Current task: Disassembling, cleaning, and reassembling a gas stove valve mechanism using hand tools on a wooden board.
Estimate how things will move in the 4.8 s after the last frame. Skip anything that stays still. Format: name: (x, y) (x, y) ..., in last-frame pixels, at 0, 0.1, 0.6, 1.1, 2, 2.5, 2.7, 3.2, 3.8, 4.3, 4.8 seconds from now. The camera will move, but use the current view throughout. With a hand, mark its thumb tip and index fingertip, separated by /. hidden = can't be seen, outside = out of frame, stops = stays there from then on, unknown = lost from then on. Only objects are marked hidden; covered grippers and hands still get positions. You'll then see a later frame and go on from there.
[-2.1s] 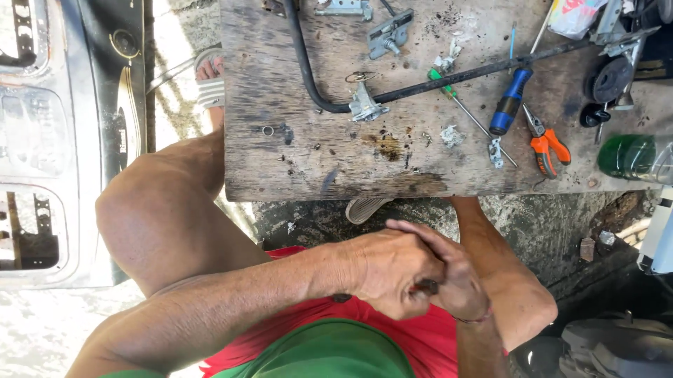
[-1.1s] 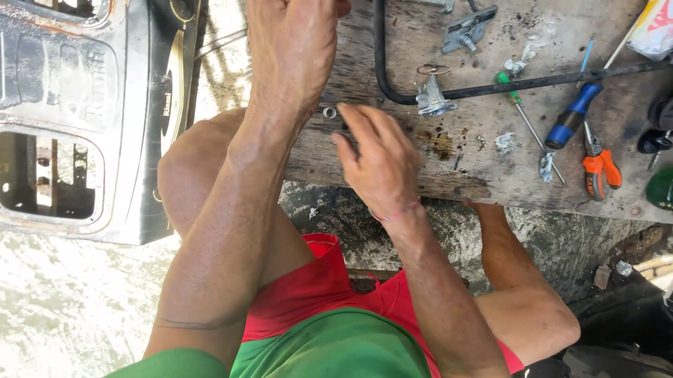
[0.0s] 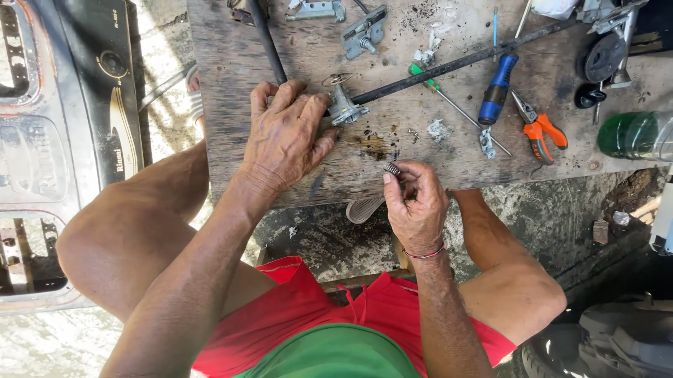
bent black gas pipe with valve body: (345, 106) (345, 106) (362, 107) (367, 114) (367, 114) (365, 114) (363, 115) (366, 115) (363, 115) stops
small metal coil spring: (392, 169) (392, 169) (404, 175) (398, 135) (388, 133) (377, 125) (374, 124) (417, 138) (417, 118) stops
left hand: (331, 132)/(325, 106) (331, 127)/(327, 101) (343, 126)/(338, 109) (354, 127)/(344, 114) (355, 126)/(344, 113) (355, 126)/(343, 113) (354, 125)/(344, 114) (353, 125)/(344, 112) (347, 127)/(342, 112) (347, 127)/(341, 116) (342, 128)/(338, 119)
right hand: (390, 175)/(398, 167) (395, 176)/(403, 169) (405, 181)/(413, 173) (400, 143)/(402, 135) (388, 141)/(398, 133) (380, 129)/(386, 123) (376, 127)/(383, 121) (420, 146)/(427, 144) (424, 127)/(429, 123) (458, 166)/(461, 161) (465, 171)/(467, 166)

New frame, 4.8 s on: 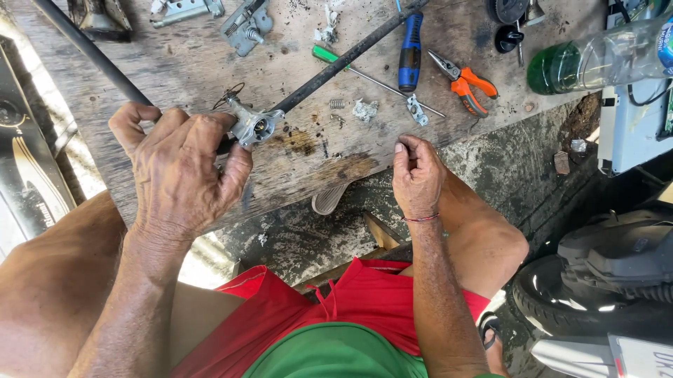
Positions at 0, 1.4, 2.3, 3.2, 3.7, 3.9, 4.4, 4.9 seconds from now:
bent black gas pipe with valve body: (254, 124) (250, 129) (253, 143) (254, 142) (260, 135) (260, 137) stops
metal valve cover plate with shaft, igniter wire and bracket: (247, 25) (247, 25) (244, 25) (282, 3) (323, 25) (326, 12) (334, 31) outside
left hand: (236, 140)/(229, 131) (236, 150)/(226, 139) (244, 162)/(228, 163) (242, 155)/(226, 163) (249, 153)/(232, 151) (247, 156)/(233, 151) (245, 154)/(229, 150) (246, 160)/(229, 159)
right hand: (400, 146)/(401, 140) (377, 145)/(389, 134) (256, 33)/(254, 26) (300, 13)/outside (342, 35)/(340, 20) (343, 19)/(340, 6) (356, 45)/(351, 29) outside

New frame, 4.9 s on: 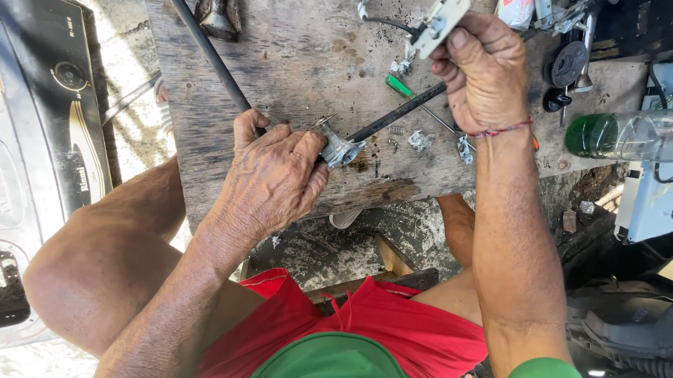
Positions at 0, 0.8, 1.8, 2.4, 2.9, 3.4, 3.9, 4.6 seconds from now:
bent black gas pipe with valve body: (339, 148) (332, 152) (338, 141) (342, 138) (340, 138) (339, 137) (340, 137) (346, 132)
small metal coil spring: (395, 130) hidden (396, 129) (372, 166) (356, 150) (353, 146) (352, 145) (356, 137)
metal valve cover plate with shaft, igniter wire and bracket: (440, 24) (311, 71) (331, 76) stops
left hand: (323, 164)/(308, 160) (316, 165)/(305, 160) (320, 154)/(313, 148) (321, 149)/(315, 146) (321, 149)/(313, 144) (323, 150)/(312, 146) (324, 150)/(316, 143) (330, 154)/(323, 135)
right hand: (453, 36)/(451, 18) (316, 85)/(315, 72) (401, 135)/(405, 124) (372, 175)/(386, 168) (357, 161)/(362, 154) (356, 158)/(355, 149) (360, 167)/(362, 145) (363, 166)/(364, 135)

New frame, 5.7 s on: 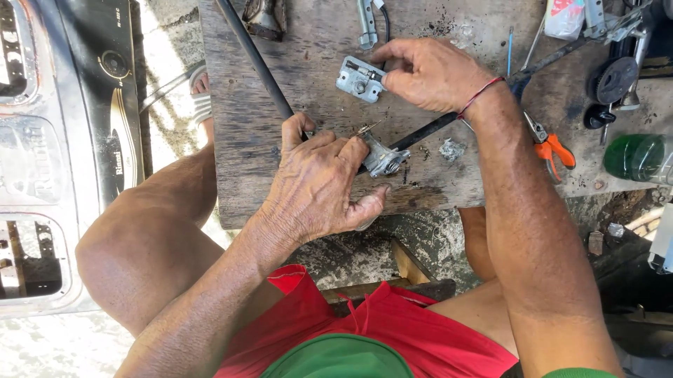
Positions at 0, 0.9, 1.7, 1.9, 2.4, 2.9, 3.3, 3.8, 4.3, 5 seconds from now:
metal valve cover plate with shaft, igniter wire and bracket: (361, 79) (356, 76) (377, 78) (374, 78) (388, 66) (431, 51) (578, 47) (624, 193) (465, 203) (508, 207)
left hand: (385, 189)/(353, 165) (383, 193)/(349, 167) (383, 192)/(349, 169) (383, 191)/(351, 168) (383, 194)/(351, 167) (386, 192)/(351, 168) (379, 188)/(359, 163) (370, 187)/(352, 166) (368, 186)/(353, 165) (363, 181)/(348, 161)
right hand: (389, 80)/(370, 67) (374, 83)/(369, 74) (396, 86)/(388, 78) (390, 87)/(388, 80) (407, 70)/(404, 67) (453, 50)/(447, 44) (591, 52)/(593, 18) (643, 208)/(654, 184) (480, 212)/(481, 203) (527, 219)/(533, 205)

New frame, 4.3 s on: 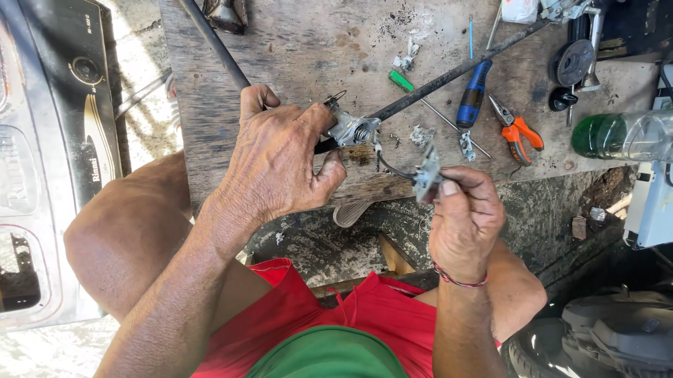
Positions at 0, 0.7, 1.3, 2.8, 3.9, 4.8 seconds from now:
bent black gas pipe with valve body: (353, 128) (340, 122) (328, 141) (328, 147) (354, 141) (354, 141)
small metal coil spring: (363, 132) (360, 129) (348, 146) hidden hidden hidden
metal valve cover plate with shaft, igniter wire and bracket: (427, 173) (466, 170) (550, 166) (476, 229) (405, 269) (391, 188)
left hand: (332, 161)/(316, 142) (327, 157)/(311, 138) (315, 163)/(307, 146) (299, 159)/(308, 141) (345, 192)/(378, 204) (333, 155)/(341, 123)
right hand: (445, 184)/(446, 176) (487, 185)/(490, 171) (565, 190)/(587, 150) (504, 241)/(500, 215) (443, 274)/(423, 262) (403, 201)/(404, 195)

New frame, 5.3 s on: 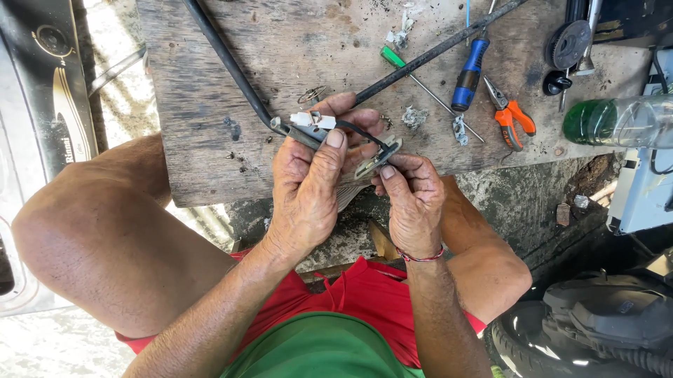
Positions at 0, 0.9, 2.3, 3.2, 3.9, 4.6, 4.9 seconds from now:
metal valve cover plate with shaft, igniter wire and bracket: (377, 159) (384, 177) (359, 160) (358, 160) (352, 164) (354, 149) (351, 146)
left hand: (337, 135)/(350, 102) (370, 191)/(336, 127) (345, 172)/(310, 128) (332, 171)/(326, 128) (335, 182)/(322, 138) (300, 139)/(313, 133) (307, 127)/(303, 107)
right hand: (387, 168)/(390, 161) (384, 208)/(399, 200) (371, 203)/(381, 190) (365, 182)/(365, 175) (362, 174)/(362, 174) (365, 162)/(367, 161) (366, 161)/(368, 159)

